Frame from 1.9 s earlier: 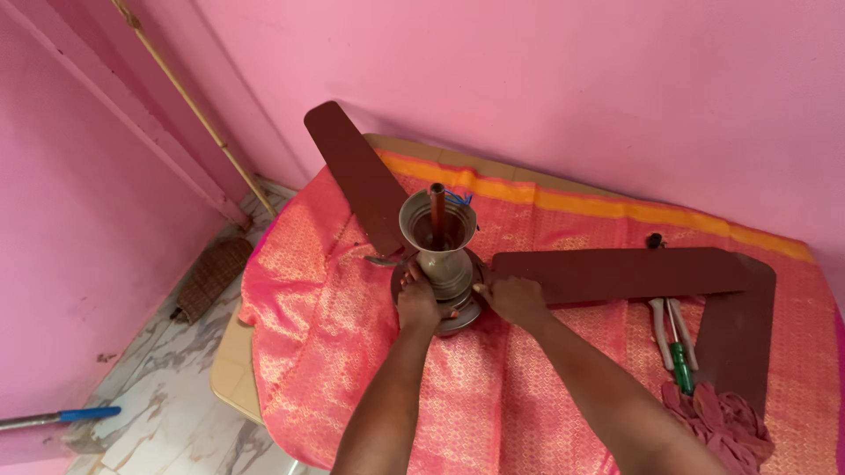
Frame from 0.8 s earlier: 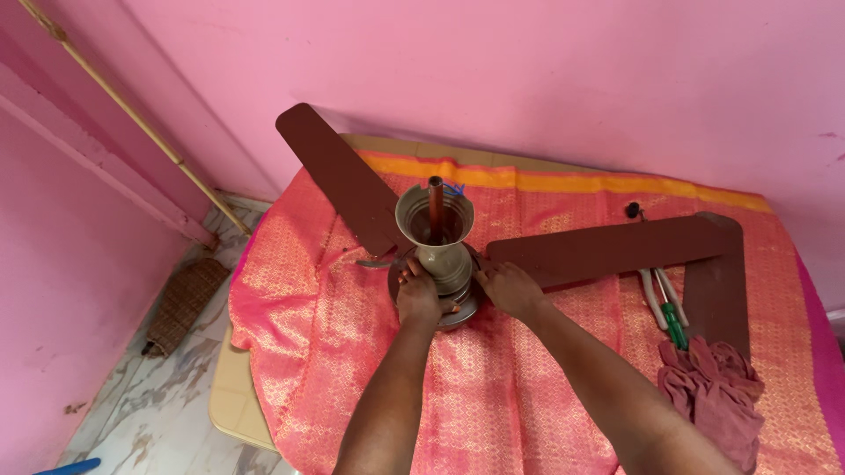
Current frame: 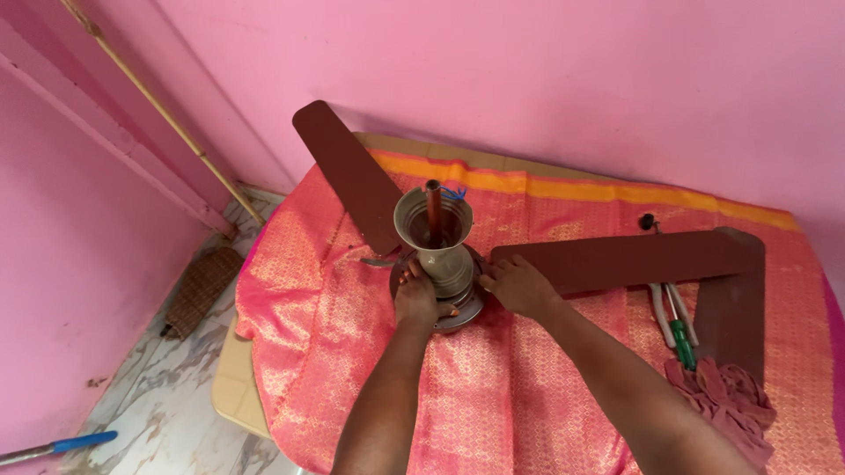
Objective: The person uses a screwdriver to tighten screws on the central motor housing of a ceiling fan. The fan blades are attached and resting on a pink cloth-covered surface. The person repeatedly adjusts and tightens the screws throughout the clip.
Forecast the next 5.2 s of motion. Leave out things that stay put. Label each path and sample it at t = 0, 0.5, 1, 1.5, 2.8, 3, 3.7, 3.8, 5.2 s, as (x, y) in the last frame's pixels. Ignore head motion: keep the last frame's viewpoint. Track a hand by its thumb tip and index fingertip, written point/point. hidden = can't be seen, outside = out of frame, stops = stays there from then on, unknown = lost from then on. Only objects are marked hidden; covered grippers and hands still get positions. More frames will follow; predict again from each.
right hand: (495, 288)/(484, 279) (483, 284)/(491, 284) (488, 293)/(485, 281) (478, 281)/(488, 285) (489, 286)/(479, 276) (491, 283)/(482, 276) (482, 279)/(486, 276) (487, 290)/(485, 282) (475, 281)/(490, 292)

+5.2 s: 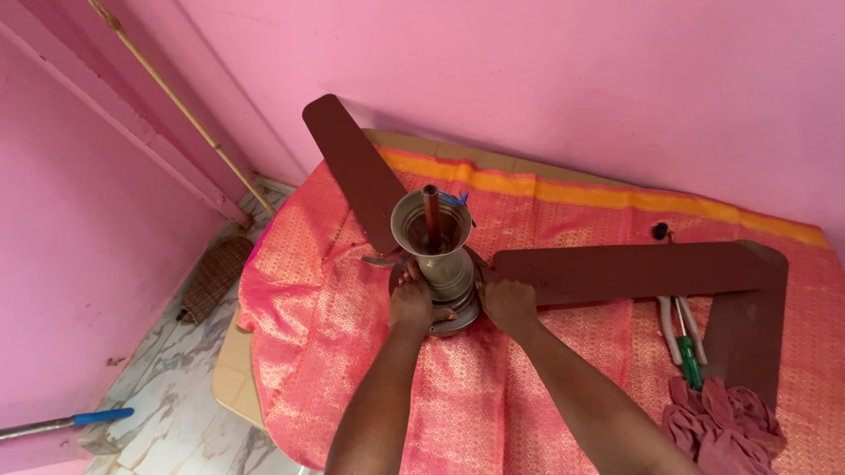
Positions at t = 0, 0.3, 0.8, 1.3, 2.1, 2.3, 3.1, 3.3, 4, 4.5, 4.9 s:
brown ceiling fan: (444, 274) (443, 274) (445, 276) (445, 274) (440, 269) (427, 263) (434, 278) (432, 273) (437, 288) (439, 312) (439, 312)
green-handled screwdriver: (685, 343) (685, 343) (685, 343) (685, 343) (685, 343) (685, 343) (673, 340) (688, 343) (682, 365) (608, 313) (649, 247)
left hand: (455, 319)/(406, 258) (454, 319)/(407, 260) (455, 321)/(408, 260) (457, 321)/(409, 256) (434, 306)/(409, 269) (429, 301)/(425, 299) (656, 354)/(644, 319) (648, 351)/(631, 318) (602, 327)/(582, 273) (554, 314)/(567, 302) (544, 271)/(541, 278)
right hand: (478, 286)/(493, 297) (480, 293)/(488, 285) (490, 273)/(501, 288) (497, 296)/(493, 283) (546, 337)/(544, 332) (611, 335)/(612, 334) (657, 363)/(669, 363) (664, 363)/(680, 364) (671, 340)/(681, 335) (644, 295)/(630, 280) (698, 227)/(698, 181)

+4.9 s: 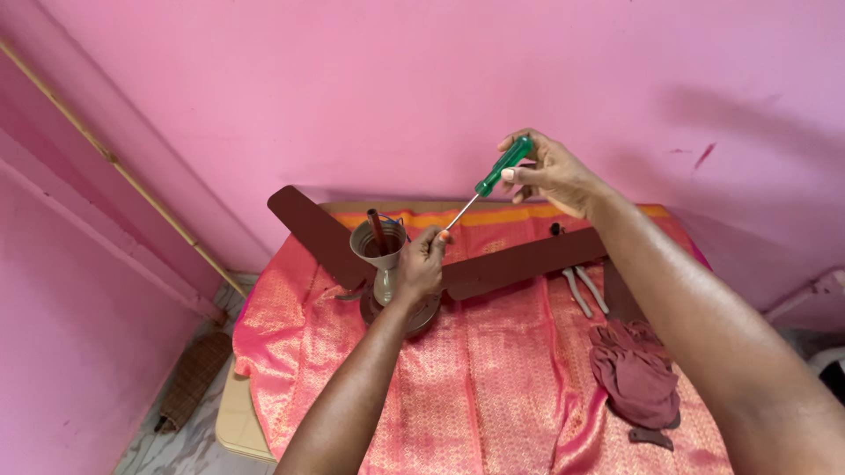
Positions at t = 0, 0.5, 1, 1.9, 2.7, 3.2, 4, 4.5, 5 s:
brown ceiling fan: (389, 286) (411, 281) (413, 279) (391, 279) stops
green-handled screwdriver: (483, 189) (468, 191) (440, 227) stops
left hand: (447, 232)/(450, 241) (414, 224)/(407, 212) (418, 219)/(408, 206) (445, 216)/(431, 208) (439, 222)/(440, 214) (441, 222)/(441, 209) (434, 226)/(435, 218) stops
right hand: (504, 174)/(503, 153) (461, 190)/(462, 186) (438, 236)/(440, 231) (432, 241)/(429, 230) (432, 243)/(433, 234) (430, 239)/(433, 232) (429, 241)/(428, 223) (430, 243)/(433, 231) (434, 239)/(435, 229)

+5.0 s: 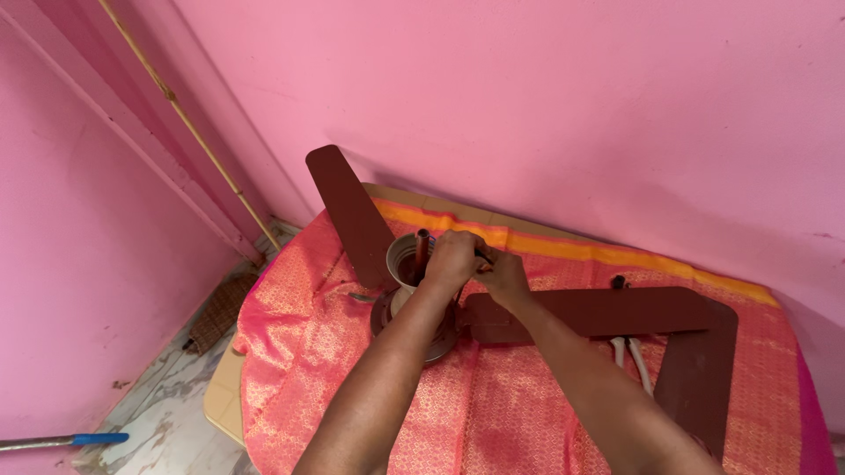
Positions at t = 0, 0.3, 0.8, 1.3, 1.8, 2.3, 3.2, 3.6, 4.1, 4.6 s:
green-handled screwdriver: (479, 260) (480, 263) (479, 262) (478, 263) (480, 264) (482, 266) (478, 271) (477, 278) (476, 266) (478, 273)
right hand: (471, 270)/(476, 257) (467, 272)/(470, 258) (463, 266)/(473, 255) (467, 268)/(469, 258) (469, 271)/(466, 257) (468, 266)/(473, 253) (465, 278)/(462, 264) (463, 278)/(468, 269) (469, 280)/(468, 274) (461, 279)/(464, 265)

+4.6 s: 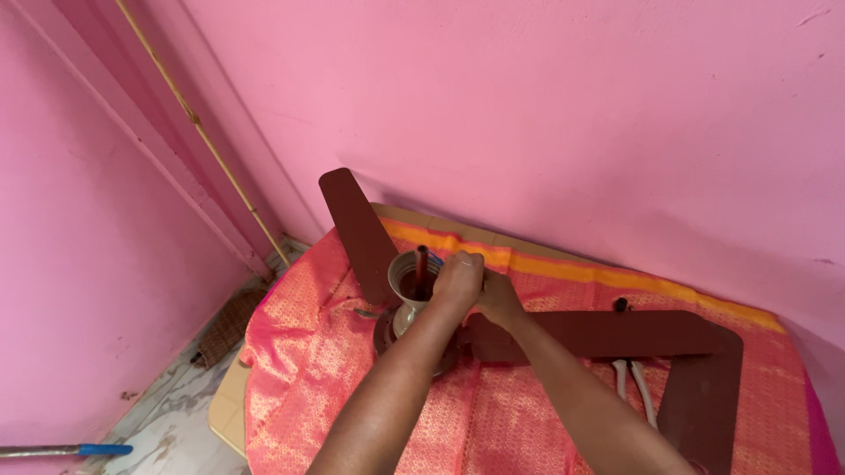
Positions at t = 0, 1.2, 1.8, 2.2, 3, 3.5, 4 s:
brown ceiling fan: (409, 319) (409, 319) (409, 319) (409, 319) (409, 319) (409, 319) (430, 324)
left hand: (473, 277)/(472, 270) (476, 270)/(472, 261) (476, 265)/(477, 258) (476, 270)/(472, 259) (477, 266)/(481, 258) (479, 266)/(470, 252) (441, 253)/(441, 244)
right hand: (464, 292)/(467, 278) (472, 287)/(473, 280) (462, 275)/(469, 268) (470, 283)/(467, 280) (468, 287)/(473, 283) (477, 295)/(479, 272) (489, 288)/(488, 283)

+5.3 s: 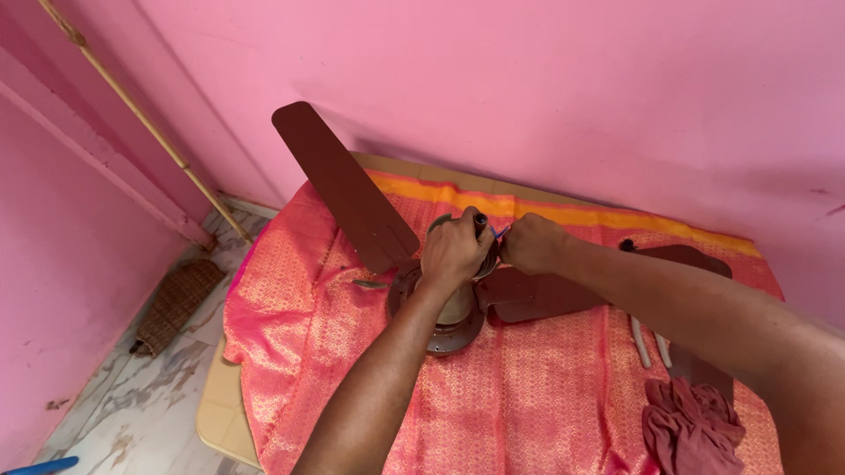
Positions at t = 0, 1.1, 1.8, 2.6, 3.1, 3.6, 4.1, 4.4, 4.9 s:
left hand: (488, 228)/(475, 221) (471, 222)/(457, 222) (471, 225)/(459, 224) (492, 231)/(483, 231) (495, 227)/(489, 228) (496, 229)/(488, 231) (495, 229)/(487, 229) (485, 229)/(477, 227) (493, 229)/(484, 227)

